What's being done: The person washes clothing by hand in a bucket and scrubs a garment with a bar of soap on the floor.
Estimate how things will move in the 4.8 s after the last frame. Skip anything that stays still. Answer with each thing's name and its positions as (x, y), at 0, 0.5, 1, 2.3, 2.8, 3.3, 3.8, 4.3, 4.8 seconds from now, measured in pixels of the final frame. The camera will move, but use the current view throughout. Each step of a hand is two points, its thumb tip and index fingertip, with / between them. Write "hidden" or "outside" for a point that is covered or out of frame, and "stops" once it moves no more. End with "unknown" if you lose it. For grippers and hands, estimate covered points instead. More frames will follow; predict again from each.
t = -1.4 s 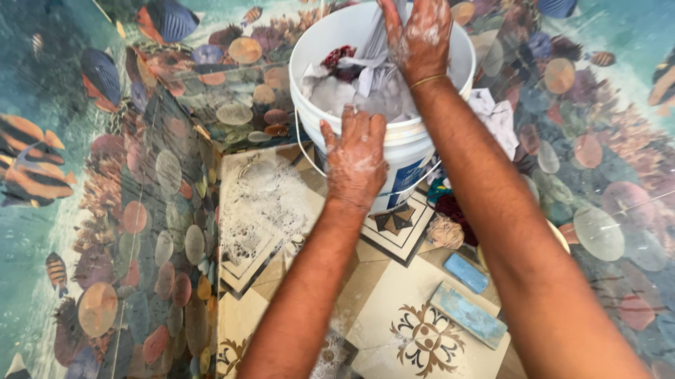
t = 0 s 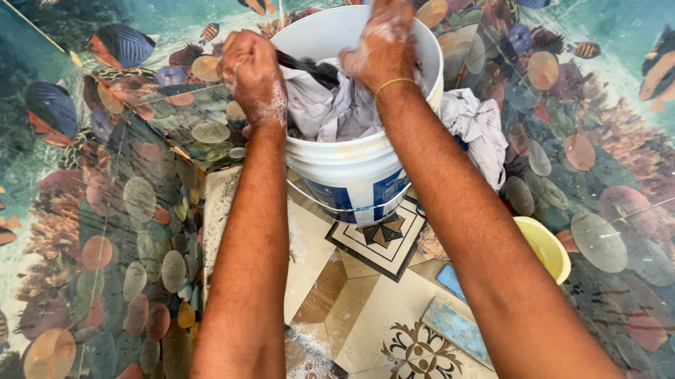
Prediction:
white shorts: (332, 105) (314, 80) (319, 85) (346, 91) (355, 76) outside (338, 316) (349, 306) (346, 310)
left hand: (259, 40)/(270, 55) (269, 20)/(265, 11) (273, 30)/(257, 5) (333, 115)/(307, 64) (334, 87)/(329, 59) outside (271, 321)/(271, 304) (365, 324)/(335, 291) (309, 329)/(305, 303)
right hand: (325, 51)/outside (316, 135)/(336, 83) (344, 134)/(357, 105) (370, 47)/(378, 41) (381, 35)/(382, 24) unknown

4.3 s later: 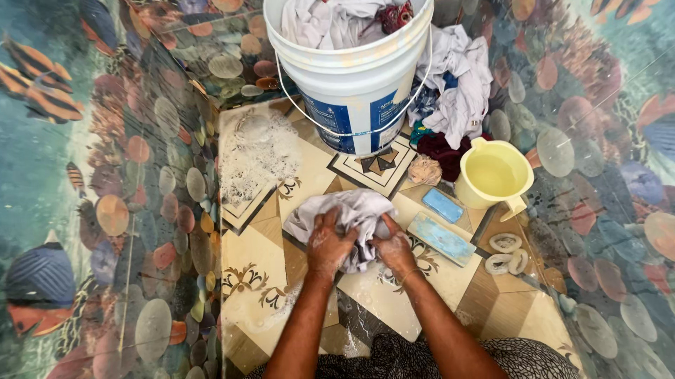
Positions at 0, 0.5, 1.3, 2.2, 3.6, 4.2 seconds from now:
white shorts: (346, 221) (343, 218) (347, 221) (315, 205) (335, 210) (347, 125)
left hand: (358, 231)/(335, 206) (313, 232)/(310, 209) (346, 238)/(338, 209) (262, 171)/(260, 170) (218, 170)/(222, 161) (191, 47)/(177, 31)
right hand: (369, 242)/(379, 216) (382, 210)/(386, 205) (363, 207)/(362, 201) (349, 226)/(356, 220) (445, 183)/(441, 173) (498, 118)/(496, 99)

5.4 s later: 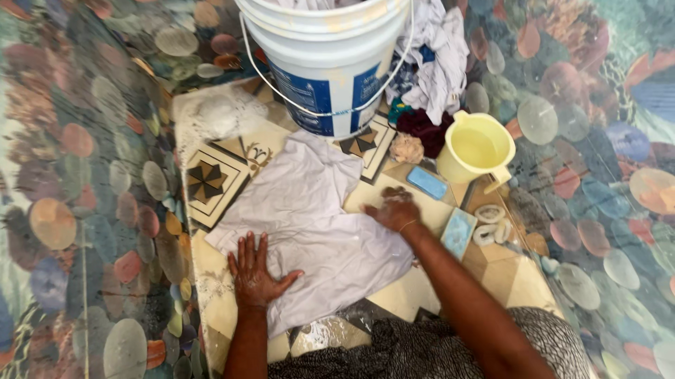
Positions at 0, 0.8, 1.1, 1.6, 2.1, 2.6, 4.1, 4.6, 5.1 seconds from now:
white shorts: (311, 232) (306, 230) (305, 232) (320, 225) (314, 228) (320, 227) (322, 234) (327, 225) (324, 227)
blue soap bar: (427, 182) (427, 182) (427, 182) (427, 182) (427, 182) (427, 182) (412, 171) (242, 226) (279, 204)
left hand: (300, 273)/(262, 233) (297, 266)/(262, 231) (298, 266)/(262, 230) (297, 266)/(262, 231) (300, 265)/(264, 231) (298, 263)/(263, 230) (291, 269)/(250, 246) (280, 263)/(249, 245) (282, 261)/(244, 241)
right hand: (361, 206)/(387, 192) (370, 242)/(371, 243) (358, 247)/(364, 250) (402, 179)/(410, 188) (351, 170)/(366, 159) (376, 153)/(384, 153) (424, 162)/(416, 158) (242, 239)/(234, 218) (290, 211)/(283, 202)

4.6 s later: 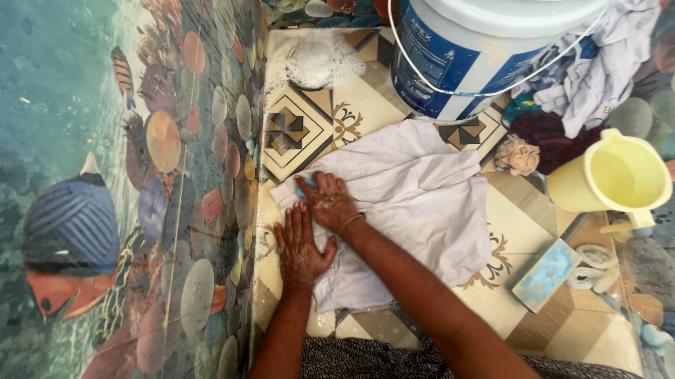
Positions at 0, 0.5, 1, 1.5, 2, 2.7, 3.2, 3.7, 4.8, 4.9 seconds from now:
white shorts: (390, 211) (388, 212) (391, 221) (392, 219) (391, 219) (393, 227) (394, 224) stops
blue soap bar: (307, 186) (341, 172) (425, 145) (429, 146) (406, 144) (418, 157) (376, 156) (424, 140) (464, 172) (412, 182)
right hand: (300, 200)/(297, 175) (346, 184)/(341, 173) (419, 157)/(428, 140) (423, 155)/(431, 140) (403, 157)/(404, 137) (405, 170)/(418, 144) (368, 170)/(381, 147) (387, 158)/(384, 145) (442, 181)/(450, 170) (396, 189)/(406, 176)

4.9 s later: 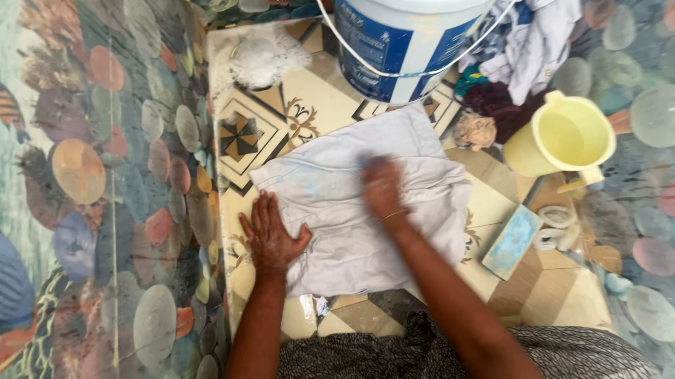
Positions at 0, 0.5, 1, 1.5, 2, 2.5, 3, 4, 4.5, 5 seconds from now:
white shorts: (359, 205) (368, 194) (364, 196) (361, 207) (367, 207) (369, 204) (367, 211) (344, 184) (335, 203) (338, 202)
blue soap bar: (368, 163) (282, 198) (296, 136) (421, 144) (369, 147) (446, 124) (416, 127) (466, 162) (409, 148) (413, 138)
left hand: (303, 225)/(269, 193) (305, 216)/(265, 191) (312, 214)/(262, 188) (312, 215)/(264, 190) (306, 190)/(254, 152) (297, 191)/(272, 171) (288, 189)/(284, 173) (303, 241)/(288, 239) (336, 268)/(296, 204) (333, 262)/(300, 206)
right hand: (362, 170)/(369, 156) (282, 194)/(274, 178) (289, 154)/(287, 137) (429, 137)/(430, 131) (366, 170)/(381, 138) (446, 125)/(440, 119) (407, 137)/(424, 120) (454, 168)/(451, 165) (398, 157)/(406, 152) (406, 144)/(399, 144)

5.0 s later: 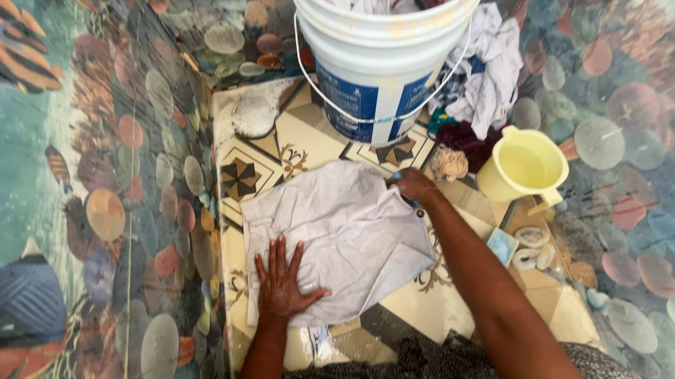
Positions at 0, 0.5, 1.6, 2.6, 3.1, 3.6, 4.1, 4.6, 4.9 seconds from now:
white shorts: (332, 237) (333, 243) (336, 235) (334, 237) (335, 240) (334, 241) (344, 237) (348, 233) (351, 226)
blue soap bar: (397, 178) (369, 195) (396, 179) (394, 185) (382, 181) (397, 202) (387, 193) (385, 200) hidden
left hand: (329, 291)/(298, 241) (330, 288)/(300, 243) (328, 284)/(301, 241) (329, 284)/(301, 243) (330, 285)/(302, 243) (314, 242)/(296, 249) (360, 160)/(356, 156) (370, 141)/(368, 138) (369, 144)/(363, 135)
right hand: (390, 183)/(385, 184) (361, 209)/(369, 188) (387, 162)/(390, 148) (378, 169)/(378, 162) (373, 193)/(375, 172) (388, 208)/(393, 188) (384, 197)/(380, 183) (376, 211)/(377, 199) (428, 211)/(432, 204)

